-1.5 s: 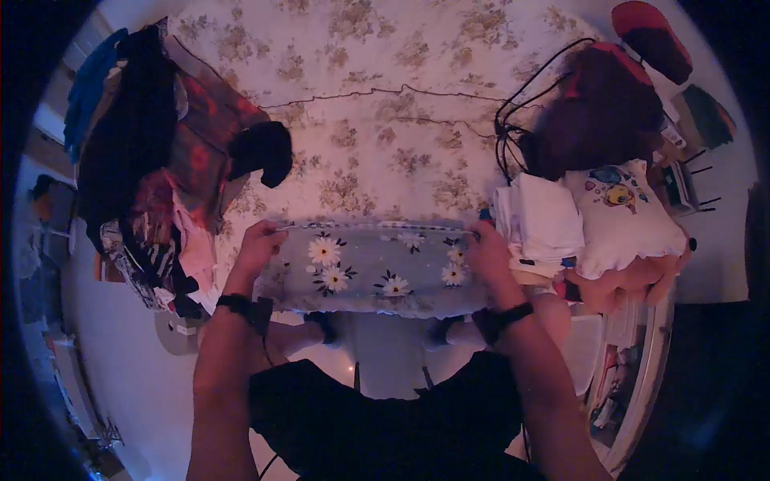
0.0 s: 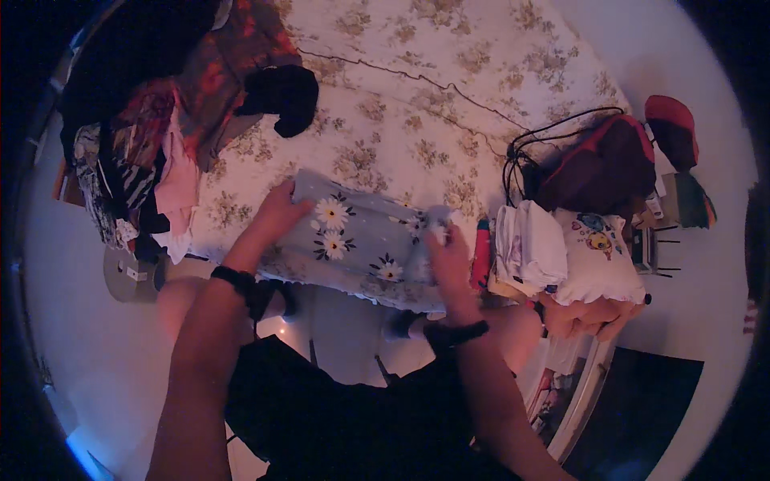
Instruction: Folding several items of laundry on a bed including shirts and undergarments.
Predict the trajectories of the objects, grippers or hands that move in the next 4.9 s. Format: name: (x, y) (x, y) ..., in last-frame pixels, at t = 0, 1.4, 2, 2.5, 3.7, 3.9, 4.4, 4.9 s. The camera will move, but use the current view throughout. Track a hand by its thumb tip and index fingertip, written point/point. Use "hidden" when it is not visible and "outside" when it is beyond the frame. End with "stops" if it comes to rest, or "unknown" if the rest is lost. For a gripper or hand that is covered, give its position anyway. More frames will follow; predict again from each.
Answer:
blue-gray daisy-print garment: (359, 244) (439, 232) (552, 253) (534, 235) (552, 258) (554, 252) (555, 243) (551, 234)
stack of folded clothes: (525, 250) (525, 250) (525, 250) (525, 250) (519, 270) (524, 269) (534, 263) (540, 259)
left hand: (310, 204)/(303, 190) (401, 217)/(404, 217) (403, 231)/(394, 227) (384, 235)/(374, 229) (526, 257)/(533, 239) (519, 245)/(522, 228) (517, 220)/(514, 208) (511, 215)/(509, 209)
right hand: (426, 234)/(438, 226) (433, 245)/(439, 237) (556, 269)/(573, 260) (521, 248)/(538, 236) (502, 292)/(493, 282) (509, 285)/(500, 272) (506, 281)/(501, 279) (505, 268)/(498, 261)

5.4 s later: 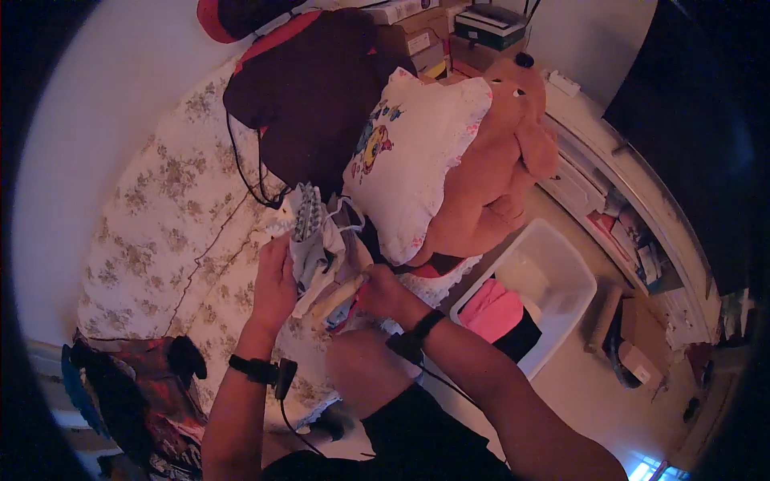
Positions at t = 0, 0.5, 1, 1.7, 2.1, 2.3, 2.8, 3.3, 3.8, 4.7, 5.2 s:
blue-gray daisy-print garment: (303, 231) (346, 230) (300, 234) (301, 243) stops
stack of folded clothes: (328, 265) (337, 257) (240, 316) (163, 444) stops
black lace-trimmed camisole: (185, 357) (185, 357) (185, 357) (188, 356) (185, 363) (199, 365) (187, 384) (191, 372) (209, 372) (224, 395) (228, 385)
left hand: (292, 256)/(294, 233) (368, 252)/(339, 220) (322, 274)/(320, 255) (203, 385)/(209, 384) (197, 379)/(202, 379) (209, 371)/(209, 367) (228, 385)/(225, 355) (205, 373)/(206, 364) (169, 385)/(177, 379) (184, 368)/(181, 358) (203, 370)/(200, 369)
right hand: (362, 264)/(337, 262) (380, 282)/(374, 273) (409, 300)/(404, 297) (216, 369)/(205, 360) (200, 344)/(197, 336) (172, 333)/(171, 324) (138, 353)/(141, 347) (128, 313)/(134, 306) (203, 276)/(205, 268) (223, 373)/(232, 372) (210, 365)/(217, 358)

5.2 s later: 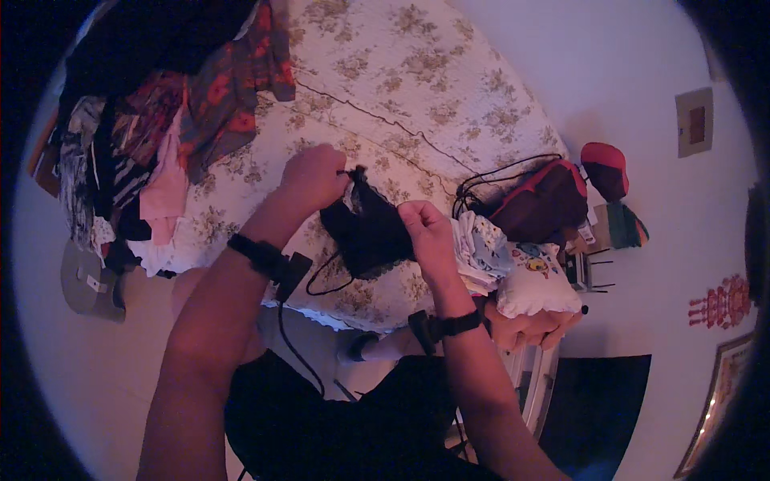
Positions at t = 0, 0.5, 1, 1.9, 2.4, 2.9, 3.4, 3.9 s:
black lace-trimmed camisole: (369, 232) (365, 245) (369, 234) (359, 221) (372, 214) (415, 204) (438, 266) (453, 295)
left hand: (341, 178)/(334, 171) (396, 194)/(386, 211) (385, 174)/(377, 190) (370, 167)/(383, 172) (354, 130)/(363, 134) (392, 157)/(400, 167) (513, 259)/(493, 269) (587, 272)/(565, 284)
right hand: (402, 210)/(400, 212) (382, 230)/(396, 224) (405, 233)/(410, 221) (356, 241)/(364, 235) (424, 232)/(424, 222) (465, 204)/(456, 200) (388, 255)/(417, 217) (393, 282)/(413, 259)

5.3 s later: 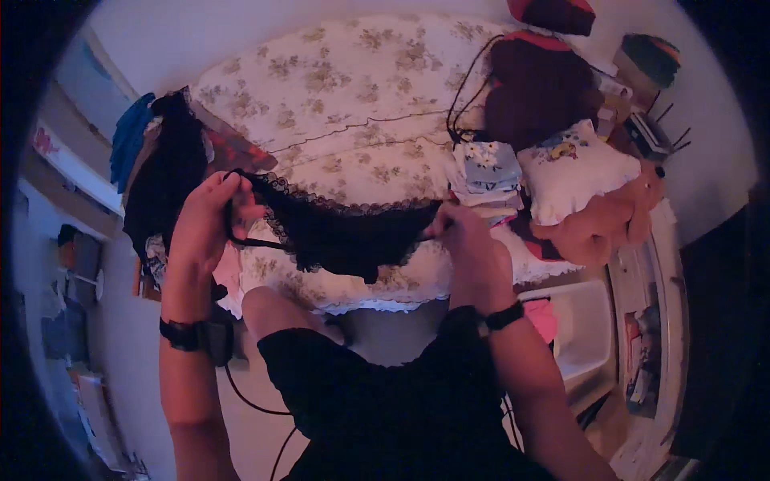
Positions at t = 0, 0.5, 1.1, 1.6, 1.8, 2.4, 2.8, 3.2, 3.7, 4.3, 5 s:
black lace-trimmed camisole: (346, 234) (314, 170) (293, 124) (300, 132) (296, 168) (306, 167) (296, 108) (303, 114) (264, 185) (355, 208) (360, 231)
left hand: (234, 173)/(244, 183) (179, 128)/(181, 137) (131, 40)/(151, 19) (126, 26)/(142, 24) (149, 42)/(163, 44) (140, 69)/(156, 68) (101, 31)/(119, 20) unknown
right hand: (441, 215)/(436, 220) outside/(409, 5) outside unknown

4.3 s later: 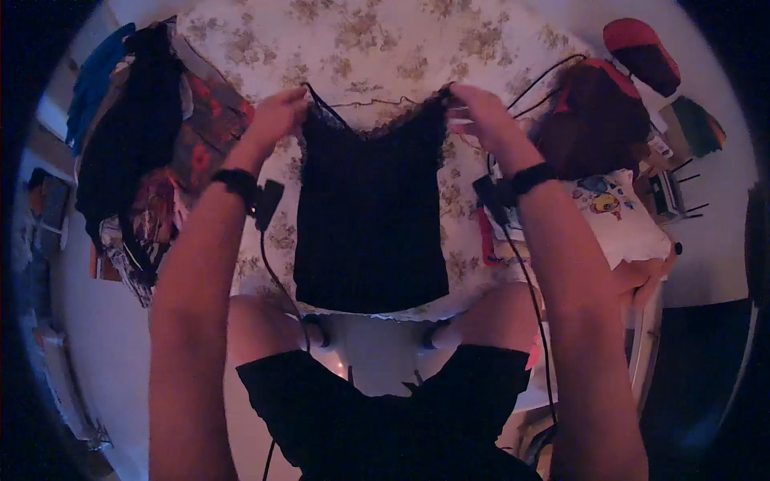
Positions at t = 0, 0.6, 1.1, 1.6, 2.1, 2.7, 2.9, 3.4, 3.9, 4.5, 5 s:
black lace-trimmed camisole: (371, 216) (364, 233) (370, 232) (366, 228) (367, 224) (367, 222) (367, 219) (369, 221) (369, 217) (371, 218) (371, 228)
left hand: (302, 100)/(307, 99) (307, 284)/(297, 281) (301, 275)/(295, 274) (298, 288)/(295, 271) (294, 263)/(291, 269) (297, 263)/(292, 253) (294, 255)/(290, 259) (293, 256)/(284, 264) (283, 272)/(278, 265) (287, 265)/(273, 259) (259, 277)/(253, 269)
right hand: (454, 83)/(444, 85) (431, 279)/(439, 277) (443, 271)/(444, 262) (429, 282)/(432, 261) (424, 281)/(427, 258) (426, 284)/(422, 264) (426, 282)/(420, 265) (423, 265)/(433, 265) (446, 258)/(456, 254) (448, 258)/(457, 253) (476, 264)/(477, 249)

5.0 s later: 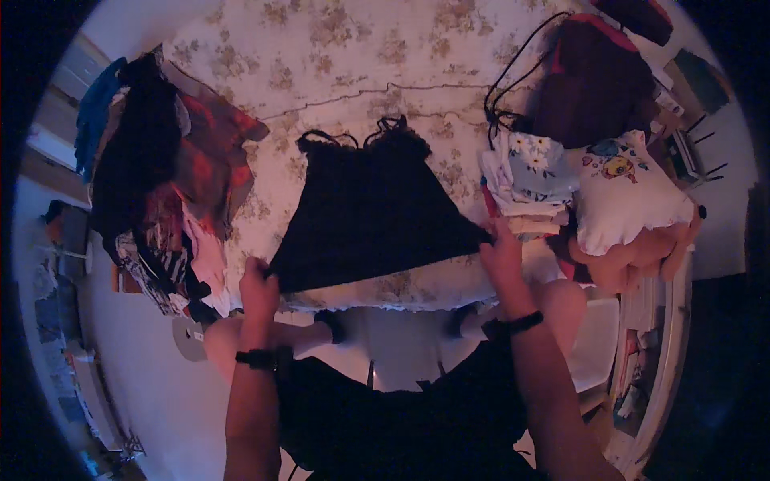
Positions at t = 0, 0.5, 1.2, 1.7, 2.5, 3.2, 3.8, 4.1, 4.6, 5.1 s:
black lace-trimmed camisole: (373, 216) (375, 245) (325, 102) (367, 198) (370, 248) (373, 234) (375, 234) (374, 232) (377, 248) (376, 252)
left hand: (268, 275)/(262, 267) (187, 262)/(185, 251) (159, 111)/(168, 104) (241, 270)/(243, 257) (278, 330)/(282, 320) (305, 194)/(287, 183) (340, 158)/(324, 151) (329, 154)/(322, 152) (331, 269)/(332, 257) (329, 280)/(327, 269)
right hand: (488, 246)/(488, 229) (562, 241)/(559, 203) (541, 35)/(524, 17) (517, 224)/(508, 205) (489, 298)/(479, 286) (438, 218)/(436, 214) (390, 153)/(399, 145) (393, 143)/(403, 141) (429, 250)/(425, 237) (437, 260)/(429, 249)

